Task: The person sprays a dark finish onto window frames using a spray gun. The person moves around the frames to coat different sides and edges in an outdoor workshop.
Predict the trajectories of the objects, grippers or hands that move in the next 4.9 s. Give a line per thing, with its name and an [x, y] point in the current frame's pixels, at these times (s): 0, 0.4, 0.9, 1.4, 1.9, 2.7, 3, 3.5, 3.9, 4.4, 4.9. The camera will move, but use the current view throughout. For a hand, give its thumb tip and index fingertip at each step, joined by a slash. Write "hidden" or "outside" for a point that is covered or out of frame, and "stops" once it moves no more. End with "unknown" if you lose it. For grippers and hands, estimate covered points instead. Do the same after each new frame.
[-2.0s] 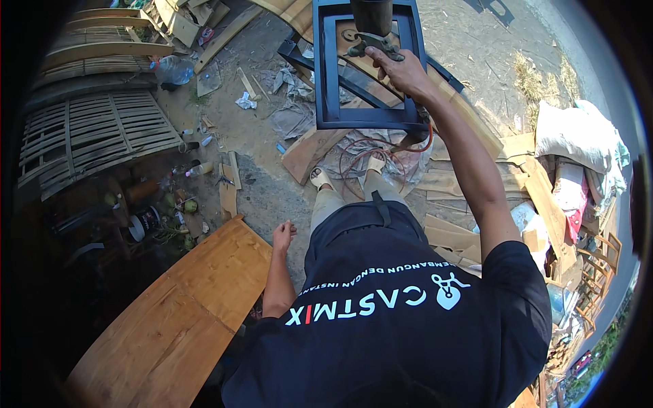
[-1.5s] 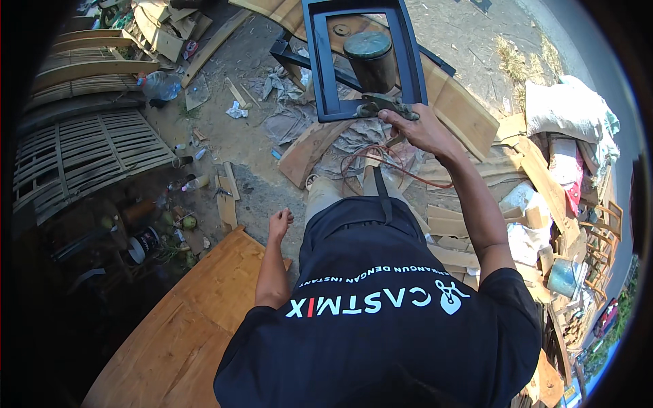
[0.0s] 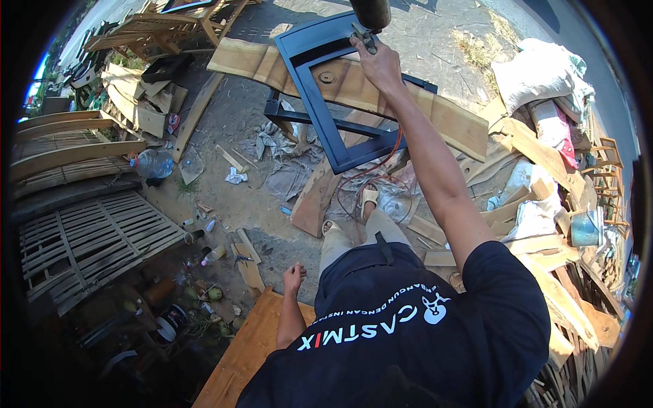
spray gun with dark paint cup: [367, 31] [416, 149] [382, 217] [443, 190] [437, 200] [411, 209] [444, 194] [437, 199] [390, 206] [466, 178] [454, 190]
left hand: [298, 262]/[303, 267] [284, 250]/[286, 254] [265, 235]/[265, 238] [268, 250]/[268, 254] [270, 247]/[270, 252] [263, 249]/[263, 254] [266, 249]/[267, 253] [271, 248]/[271, 252] [274, 247]/[274, 252] [278, 250]/[277, 255] [281, 245]/[280, 250]
right hand: [350, 43]/[365, 52] [404, 172]/[400, 170] [369, 239]/[370, 229] [430, 201]/[424, 203] [423, 212]/[420, 210] [396, 222]/[397, 213] [433, 203]/[425, 203] [426, 211]/[423, 205] [383, 230]/[385, 220] [455, 190]/[447, 190] [439, 198]/[435, 196]

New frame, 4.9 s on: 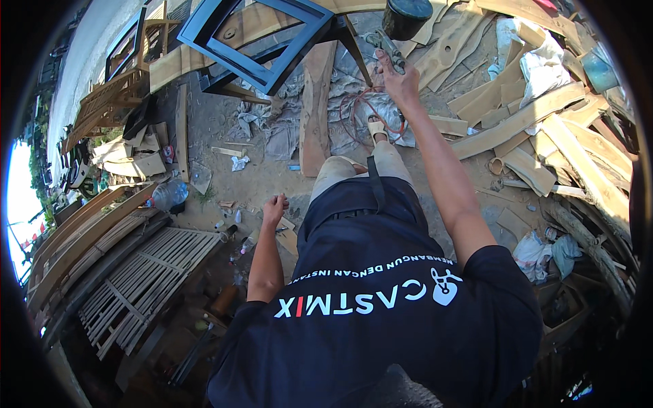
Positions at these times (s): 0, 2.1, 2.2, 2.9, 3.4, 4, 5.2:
spray gun with dark paint cup: [391, 42] outside outside outside outside outside outside
left hand: [281, 194]/[285, 200] [393, 138]/[399, 145] [397, 141]/[403, 147] [428, 154]/[436, 157] [455, 127]/[461, 128] [461, 111]/[467, 114] [466, 119]/[472, 120]
right hand: [375, 55]/[378, 60] outside outside outside outside outside outside

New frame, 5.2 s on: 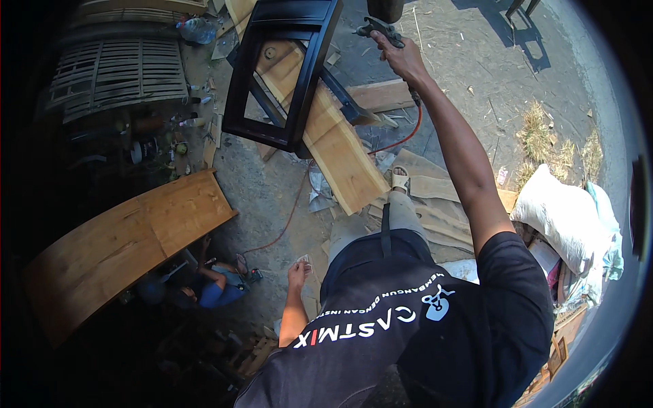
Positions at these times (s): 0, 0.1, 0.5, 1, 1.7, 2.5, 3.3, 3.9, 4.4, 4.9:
spray gun with dark paint cup: [382, 26] [385, 15] [396, 14] [376, 79] [322, 139] outside outside outside [409, 50] [389, 192]
left hand: [303, 259]/[308, 263] [302, 260]/[307, 265] [302, 261]/[307, 265] [303, 259]/[308, 262] [311, 260]/[316, 263] [303, 253]/[309, 256] [313, 257]/[319, 260] [313, 252]/[318, 257] [255, 207]/[259, 212] [248, 183]/[253, 188]
right hand: [372, 34]/[382, 52] [376, 21]/[385, 39] [384, 18]/[390, 34] [371, 94]/[382, 109] [327, 164]/[338, 157] [334, 14]/[362, 22] [248, 2]/outside outside [381, 69]/[410, 83] [362, 193]/[372, 192]

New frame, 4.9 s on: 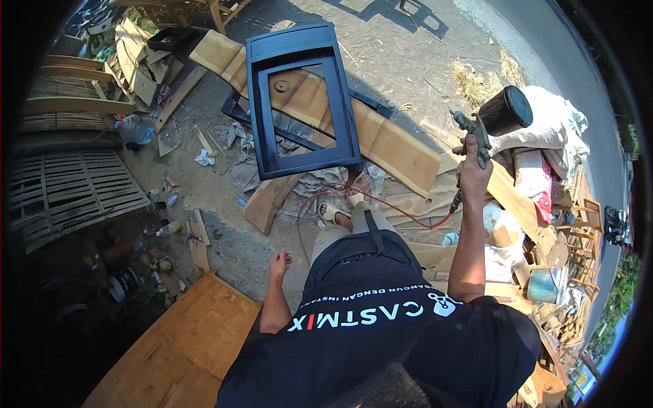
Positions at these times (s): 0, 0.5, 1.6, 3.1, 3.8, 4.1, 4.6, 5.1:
spray gun with dark paint cup: [482, 125] [366, 42] [321, 42] [225, 50] [220, 35] [250, 16] [215, 34] [284, 20]
left hand: [282, 249]/[287, 254] [249, 241]/[255, 244] [207, 230]/[211, 237] [162, 109]/[164, 116] [184, 46]/[181, 51] [202, 19]/[199, 23] [234, 10]/[231, 14] outside/[262, 1]
right hand: [470, 134]/[462, 142] [350, 51]/[361, 70] [300, 47]/[317, 62] [210, 53]/[219, 68] [210, 32]/[214, 46] [243, 12]/[244, 31] [217, 24]/[214, 42] [282, 10]/[275, 31]

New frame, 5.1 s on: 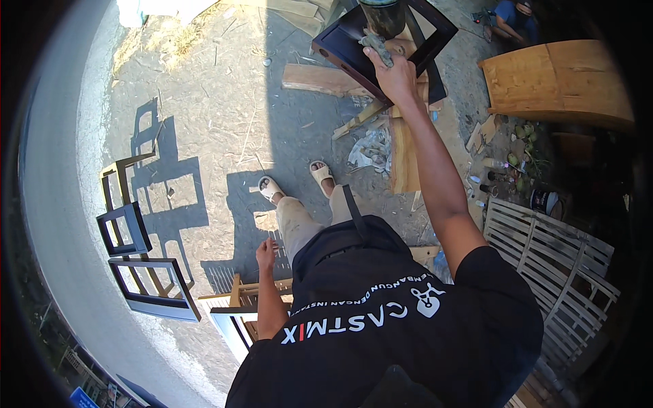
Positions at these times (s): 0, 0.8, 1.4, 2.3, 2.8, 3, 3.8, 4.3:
spray gun with dark paint cup: [377, 39] [430, 107] [351, 41] [354, 42] [411, 136] [406, 136] [413, 238] [414, 111]
left hand: [269, 237]/[274, 241] [221, 206]/[223, 212] [217, 206]/[218, 212] [216, 196]/[217, 202] [213, 199]/[213, 206] [208, 189]/[208, 196] [216, 189]/[214, 196] [209, 155]/[207, 162]
right hand: [368, 49]/[382, 56] [408, 111]/[419, 128] [333, 50]/[348, 64] [340, 52]/[354, 66] [389, 139]/[396, 150] [385, 139]/[387, 150] [394, 239]/[396, 237] [395, 111]/[399, 123]

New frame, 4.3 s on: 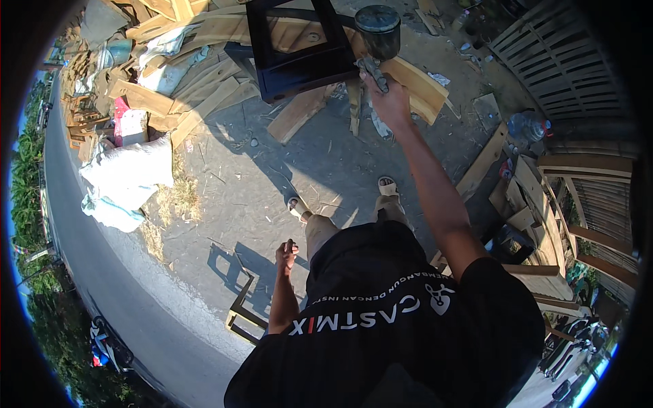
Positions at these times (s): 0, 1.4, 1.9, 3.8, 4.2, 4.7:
spray gun with dark paint cup: [373, 62] [271, 8] outside [284, 134] [349, 116] [351, 113]
left hand: [292, 238]/[296, 244] [249, 233]/[254, 239] [257, 232]/[262, 238] [214, 227]/[217, 232] [212, 220]/[214, 225] [214, 221]/[216, 226]
right hand: [364, 77]/[377, 80] [266, 20]/[281, 18] [265, 3]/[283, 6] [266, 148]/[278, 146] [327, 118]/[332, 129] [332, 115]/[341, 124]

